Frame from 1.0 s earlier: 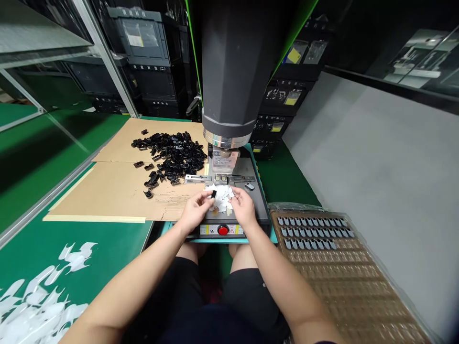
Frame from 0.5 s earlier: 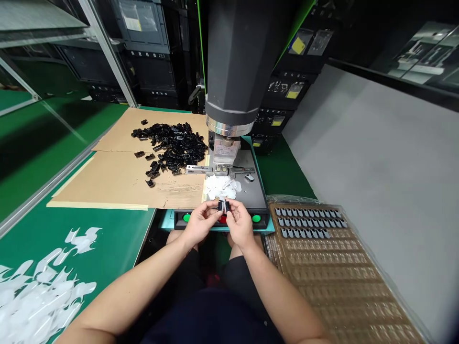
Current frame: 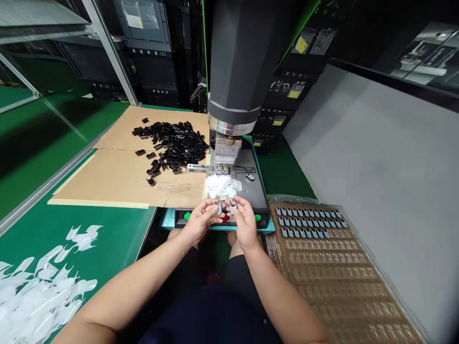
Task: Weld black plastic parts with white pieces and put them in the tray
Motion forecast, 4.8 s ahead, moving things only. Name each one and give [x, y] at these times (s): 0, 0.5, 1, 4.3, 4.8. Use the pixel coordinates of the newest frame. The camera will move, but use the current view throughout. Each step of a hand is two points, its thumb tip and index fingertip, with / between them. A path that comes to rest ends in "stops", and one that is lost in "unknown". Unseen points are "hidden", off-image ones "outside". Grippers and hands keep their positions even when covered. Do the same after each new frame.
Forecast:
black and white plastic part: [219, 208] [218, 210] [221, 216] hidden [337, 233]
black and white plastic part: [233, 208] [233, 209] [242, 214] [334, 222] [342, 233]
left hand: [219, 207]/[218, 203] [218, 209]/[221, 201] [223, 215]/[224, 208] [159, 206]/[155, 207] [223, 200]/[222, 194]
right hand: [233, 207]/[234, 198] [235, 209]/[232, 201] [234, 216]/[234, 207] [327, 220]/[328, 216] [241, 192]/[240, 183]

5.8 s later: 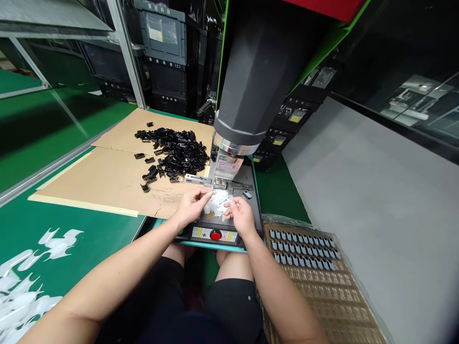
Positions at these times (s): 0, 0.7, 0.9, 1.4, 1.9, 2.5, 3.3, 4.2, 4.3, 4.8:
black plastic part: [145, 187] [145, 187] [145, 187] [144, 184] [141, 181] [144, 184] hidden [218, 180] [218, 180] hidden
black plastic part: hidden hidden hidden hidden [147, 174] [175, 185] hidden [224, 181] [224, 181] hidden
left hand: [213, 193]/[213, 195] [218, 187]/[218, 187] [218, 190]/[219, 188] [152, 184]/[144, 179] [143, 184]/[142, 182] [144, 185]/[145, 183] [220, 184]/[220, 181] [177, 229]/[187, 202] [177, 229]/[187, 203] [206, 216]/[201, 194]
right hand: [230, 198]/[228, 201] [227, 191]/[223, 180] [225, 191]/[223, 180] [195, 188]/[192, 180] [154, 178]/[149, 176] [178, 187]/[175, 183] [226, 189]/[225, 180] [253, 239]/[252, 218] [254, 239]/[251, 219] [230, 218]/[237, 200]

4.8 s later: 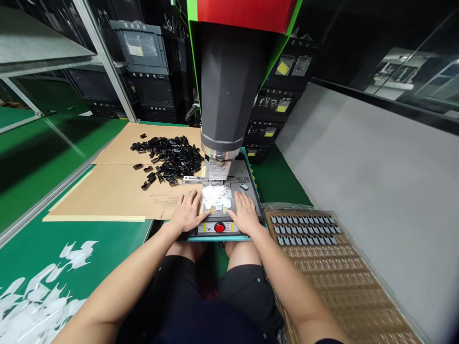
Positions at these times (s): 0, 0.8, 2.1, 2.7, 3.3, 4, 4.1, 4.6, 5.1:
black plastic part: hidden hidden [214, 177] [212, 212] [211, 216] [213, 219] [213, 220] stops
black plastic part: hidden hidden [223, 177] [218, 211] [222, 212] [226, 219] stops
left hand: [208, 211]/[201, 193] [218, 206]/[210, 188] [217, 178]/[217, 175] [214, 217]/[212, 210] [211, 215]/[211, 210] [210, 218]/[215, 211] [211, 218]/[215, 212] stops
right hand: [230, 210]/[235, 193] [224, 203]/[229, 186] [222, 176]/[222, 175] [217, 216]/[218, 208] [224, 214]/[225, 206] [228, 218]/[225, 210] [227, 219]/[226, 211] [226, 220]/[230, 219] [226, 220]/[229, 220]

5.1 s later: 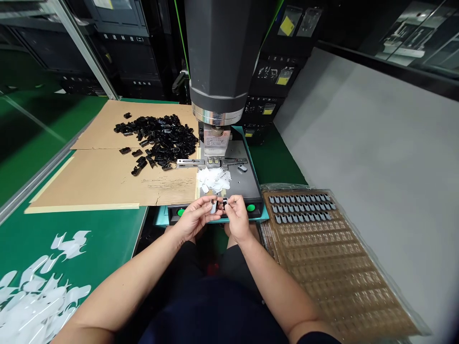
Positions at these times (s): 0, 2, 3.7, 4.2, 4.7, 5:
black and white plastic part: [242, 168] hidden [337, 215] stops
black plastic part: [225, 203] hidden [341, 217] [330, 206] [342, 214] [342, 214]

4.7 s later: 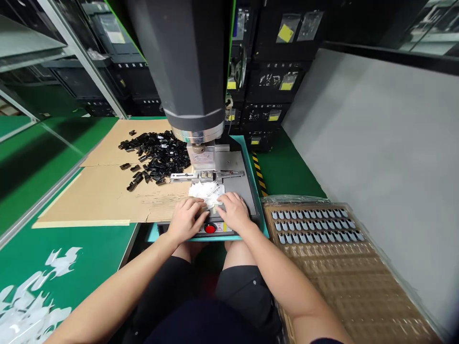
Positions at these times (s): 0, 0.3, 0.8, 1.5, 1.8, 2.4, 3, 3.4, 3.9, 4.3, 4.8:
white plastic piece: hidden [217, 198] [205, 201] hidden hidden hidden hidden hidden hidden hidden hidden
black plastic part: [131, 187] [131, 187] [131, 187] [131, 187] [131, 187] [135, 177] [171, 195] [170, 197] [193, 184] [207, 174] [204, 173]
black plastic part: [138, 179] [138, 179] [138, 179] [138, 179] [138, 179] [136, 172] [145, 189] [152, 204] [160, 197] [200, 177] [199, 173]
left hand: [206, 213]/[206, 207] [207, 209]/[206, 202] [195, 201]/[196, 203] [204, 176]/[207, 176] [205, 181]/[207, 173] [140, 177]/[136, 177] [170, 198]/[170, 196] [161, 209]/[157, 199] [164, 201]/[167, 197] [203, 177]/[205, 173] [196, 192]/[193, 174]
right hand: [219, 207]/[218, 202] [220, 200]/[219, 200] [204, 201]/[210, 202] [210, 177]/[208, 173] [209, 182]/[205, 172] [222, 185]/[223, 179] [223, 186]/[224, 182] [187, 197]/[184, 190] [196, 188]/[194, 184] [210, 176]/[210, 172] [223, 187]/[221, 177]

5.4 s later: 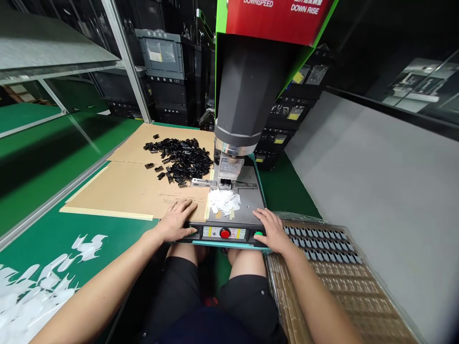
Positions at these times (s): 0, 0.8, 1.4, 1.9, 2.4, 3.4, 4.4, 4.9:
black plastic part: [228, 182] [228, 182] [228, 182] [228, 182] [231, 182] [231, 223] [235, 229] [235, 230]
black plastic part: [223, 182] [223, 182] [223, 182] [223, 182] [223, 192] [224, 222] [223, 228] [223, 229]
left hand: [192, 229]/[196, 205] [224, 212]/[214, 192] [224, 211]/[214, 191] [221, 198]/[214, 183] unknown
right hand: [258, 233]/[253, 213] [225, 210]/[233, 192] [228, 209]/[230, 194] [231, 197]/[236, 184] [229, 181]/[230, 180] [227, 228]/[230, 219] [236, 229]/[234, 218] [236, 230]/[234, 219]

